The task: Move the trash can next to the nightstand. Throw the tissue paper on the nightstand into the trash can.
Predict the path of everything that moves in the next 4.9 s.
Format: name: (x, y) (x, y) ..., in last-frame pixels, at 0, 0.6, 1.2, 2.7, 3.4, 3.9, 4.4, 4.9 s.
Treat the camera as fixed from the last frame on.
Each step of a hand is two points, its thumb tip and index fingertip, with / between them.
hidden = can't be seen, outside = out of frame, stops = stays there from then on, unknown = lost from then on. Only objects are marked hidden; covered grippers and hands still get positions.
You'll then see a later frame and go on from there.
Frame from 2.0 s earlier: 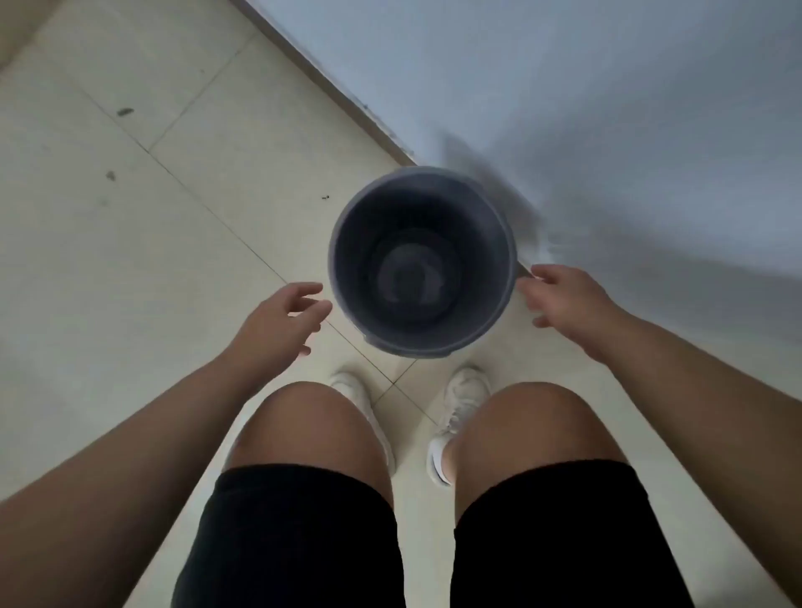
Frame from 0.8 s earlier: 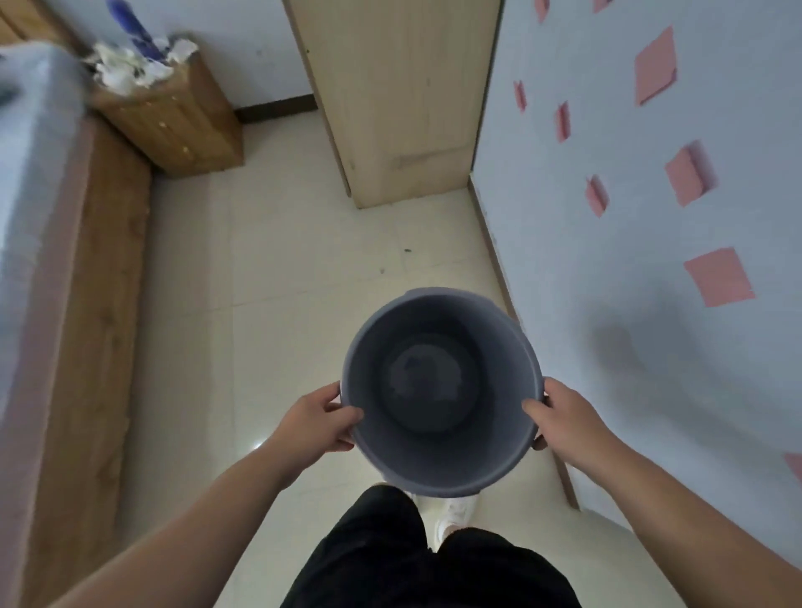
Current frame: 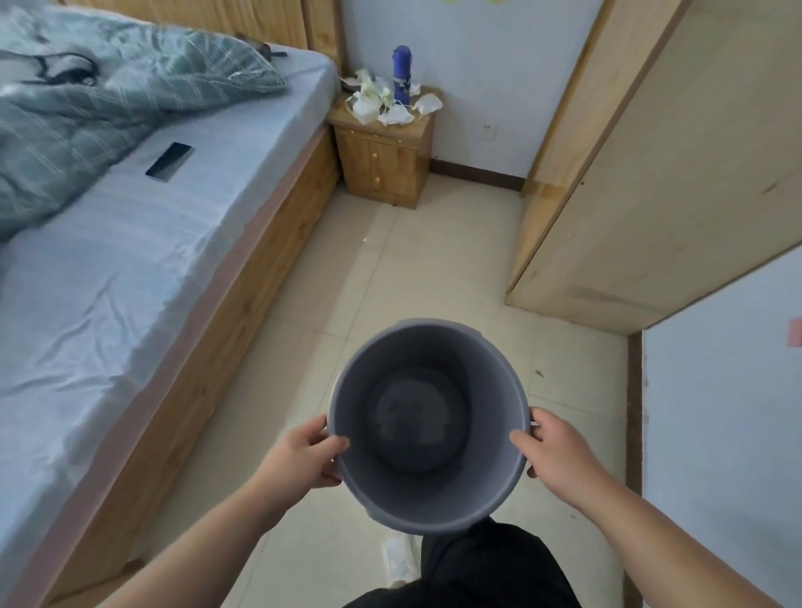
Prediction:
gray plastic trash can: (429, 425) (407, 216) (379, 126) (358, 188) stops
wrinkled white tissue: (427, 104) (427, 104) (427, 104) (427, 104) (427, 104) (427, 104) (420, 109) (412, 83)
left hand: (344, 437)/(355, 429) (343, 232)/(354, 218) (327, 132)/(337, 122) (338, 199)/(338, 191) (334, 126)/(339, 122) (391, 91)/(391, 89) (401, 121)/(393, 110) (386, 91)/(387, 89)
right hand: (514, 435)/(508, 434) (471, 218)/(468, 222) (430, 133)/(428, 136) (385, 188)/(384, 186) (395, 98)/(392, 97) (426, 75)/(425, 76) (428, 110)/(425, 105) (417, 86)/(421, 85)

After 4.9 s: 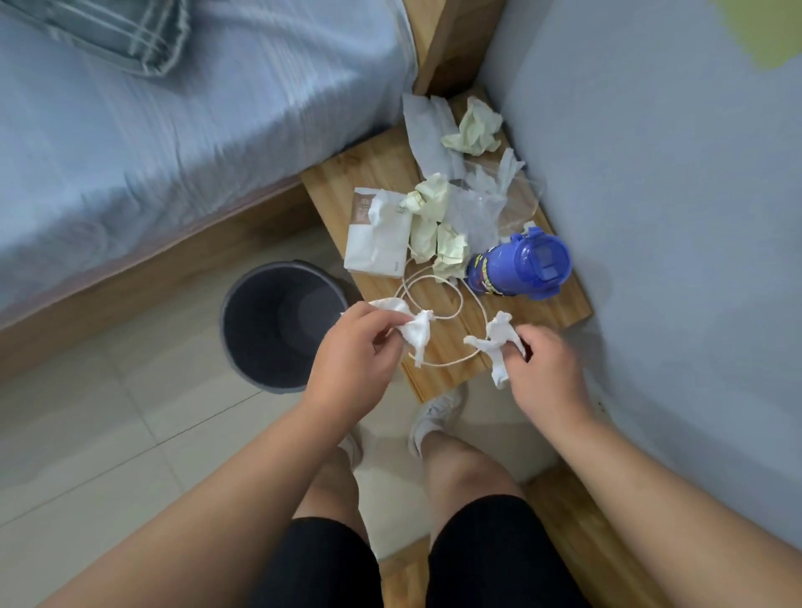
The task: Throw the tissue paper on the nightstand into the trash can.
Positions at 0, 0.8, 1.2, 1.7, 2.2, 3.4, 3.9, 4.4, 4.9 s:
wrinkled white tissue: (407, 323) (276, 352) (297, 318) stops
wrinkled white tissue: (497, 342) (293, 331) (268, 302) (268, 302) hidden hidden hidden hidden hidden
small white tissue: (532, 246) (532, 246) (532, 246) (532, 246) (532, 246) (547, 312) (490, 386) (299, 343) (291, 312)
small crumpled yellow tissue: (450, 251) (450, 251) (450, 251) (450, 251) (450, 251) (464, 254) (359, 284) (218, 372) (261, 337)
left hand: (397, 329)/(413, 319) (247, 357)/(242, 353) (240, 373)/(235, 362) (290, 362)/(294, 354) (430, 281)/(428, 257) (452, 241)/(446, 249) (346, 274)/(345, 278) (197, 367)/(199, 372) (244, 341)/(244, 339)
right hand: (510, 345)/(513, 362) (306, 332)/(308, 342) (306, 334)/(310, 329) (383, 365)/(376, 361) (558, 313)/(557, 311) (558, 308)/(548, 303) (498, 392)/(487, 387) (297, 336)/(293, 335) (298, 320)/(301, 307)

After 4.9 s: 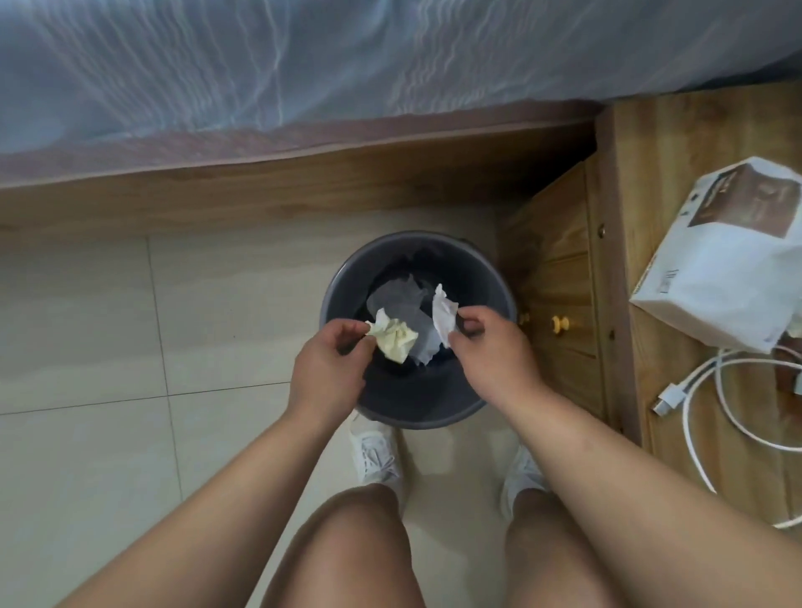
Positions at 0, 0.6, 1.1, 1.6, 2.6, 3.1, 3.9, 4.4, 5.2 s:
small white tissue: (444, 313) (525, 324) hidden hidden hidden hidden hidden hidden hidden
long crumpled yellow tissue: outside outside outside outside outside outside (398, 348) hidden hidden
clear plastic wrapper: outside outside outside outside outside hidden (445, 327) hidden hidden
left hand: (368, 333)/(370, 330) (482, 371)/(497, 375) outside outside outside outside (368, 359)/(354, 353) (448, 411)/(452, 393) outside
right hand: (453, 330)/(456, 311) (579, 409)/(576, 384) outside outside outside unknown

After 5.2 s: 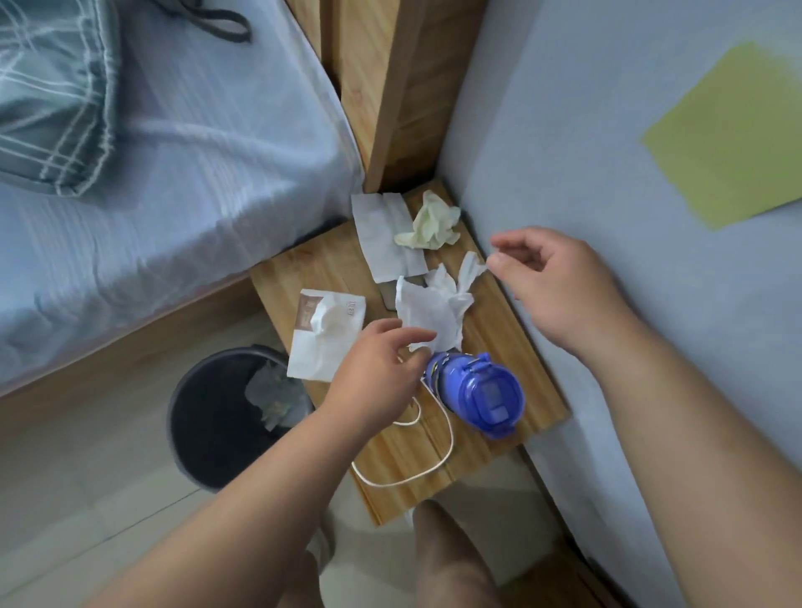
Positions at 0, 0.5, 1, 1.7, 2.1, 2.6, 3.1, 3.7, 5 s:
large white tissue: (430, 312) (429, 311) (422, 311) (343, 294) (149, 405) (192, 464) (203, 461) (223, 434) hidden
twisted white tissue scrap: (461, 275) (461, 275) (449, 281) (468, 235) (213, 329) (240, 437) (249, 422) hidden hidden
left hand: (426, 340)/(434, 324) (425, 329)/(419, 310) (411, 315)/(421, 303) (323, 291)/(335, 273) (132, 420)/(142, 395) (172, 481)/(187, 464) (213, 462)/(189, 434) (222, 364)/(227, 347) (389, 238)/(397, 233)
right hand: (489, 255)/(486, 241) (459, 301)/(468, 267) (460, 320)/(438, 266) (475, 234)/(480, 232) (213, 330)/(215, 335) (246, 437)/(244, 446) (264, 437)/(266, 429) (273, 363)/(266, 367) (445, 238)/(448, 206)

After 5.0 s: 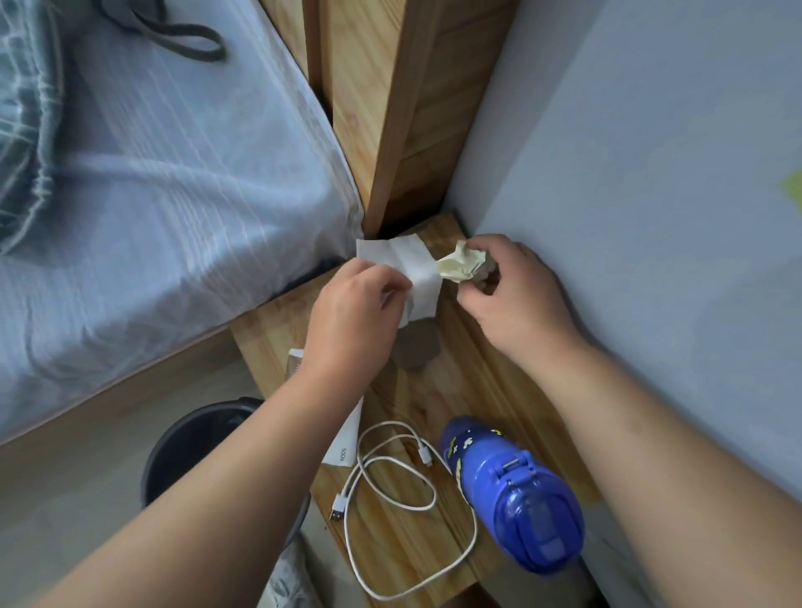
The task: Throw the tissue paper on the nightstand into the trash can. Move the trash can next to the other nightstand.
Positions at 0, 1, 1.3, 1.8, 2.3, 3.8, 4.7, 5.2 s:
gray plastic trash can: (215, 470) (215, 470) (215, 470) (215, 470) (235, 483) hidden hidden hidden
flat folded white tissue: (405, 271) (80, 567) (150, 561) (194, 518) hidden hidden hidden hidden
crumpled yellow tissue ball: (462, 262) (141, 528) (230, 506) (248, 476) (248, 476) hidden hidden hidden
left hand: (395, 287)/(404, 279) (55, 572)/(42, 584) (131, 570)/(128, 574) (156, 539)/(152, 531) (176, 545)/(170, 521) unknown
right hand: (462, 285)/(464, 245) (125, 567)/(103, 548) (204, 537)/(226, 493) (260, 493)/(278, 467) (298, 492)/(300, 468) unknown

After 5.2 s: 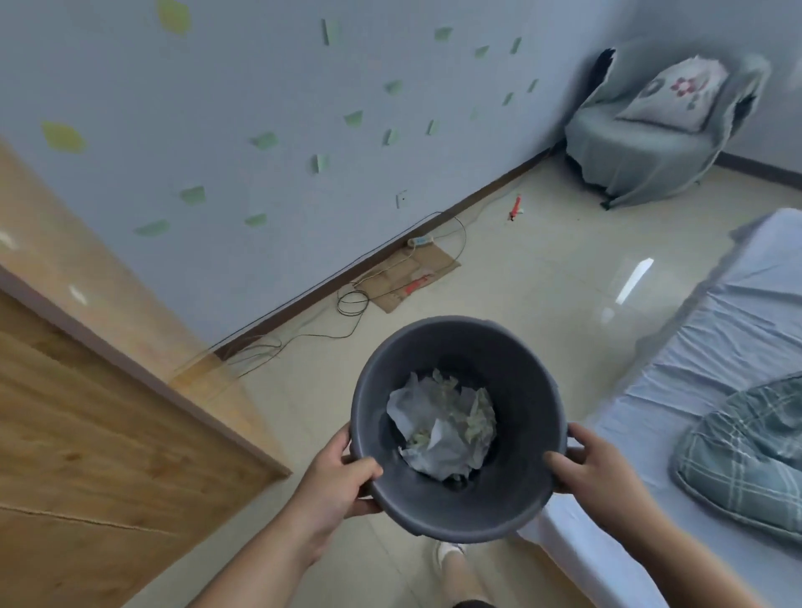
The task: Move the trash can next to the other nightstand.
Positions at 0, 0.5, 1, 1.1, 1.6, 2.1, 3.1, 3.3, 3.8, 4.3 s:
gray plastic trash can: (457, 429) (502, 222) (583, 155) (607, 144) (703, 103) (770, 72) outside outside outside outside
left hand: (378, 474)/(385, 428) (445, 237)/(453, 214) (534, 152)/(546, 139) (559, 139)/(574, 124) (651, 102)/(667, 93) (727, 67)/(743, 63) outside outside outside outside
right hand: (547, 464)/(535, 443) (557, 239)/(554, 229) (616, 178)/(620, 169) (636, 169)/(642, 157) (735, 120)/(737, 108) (792, 86)/(795, 81) outside outside outside outside

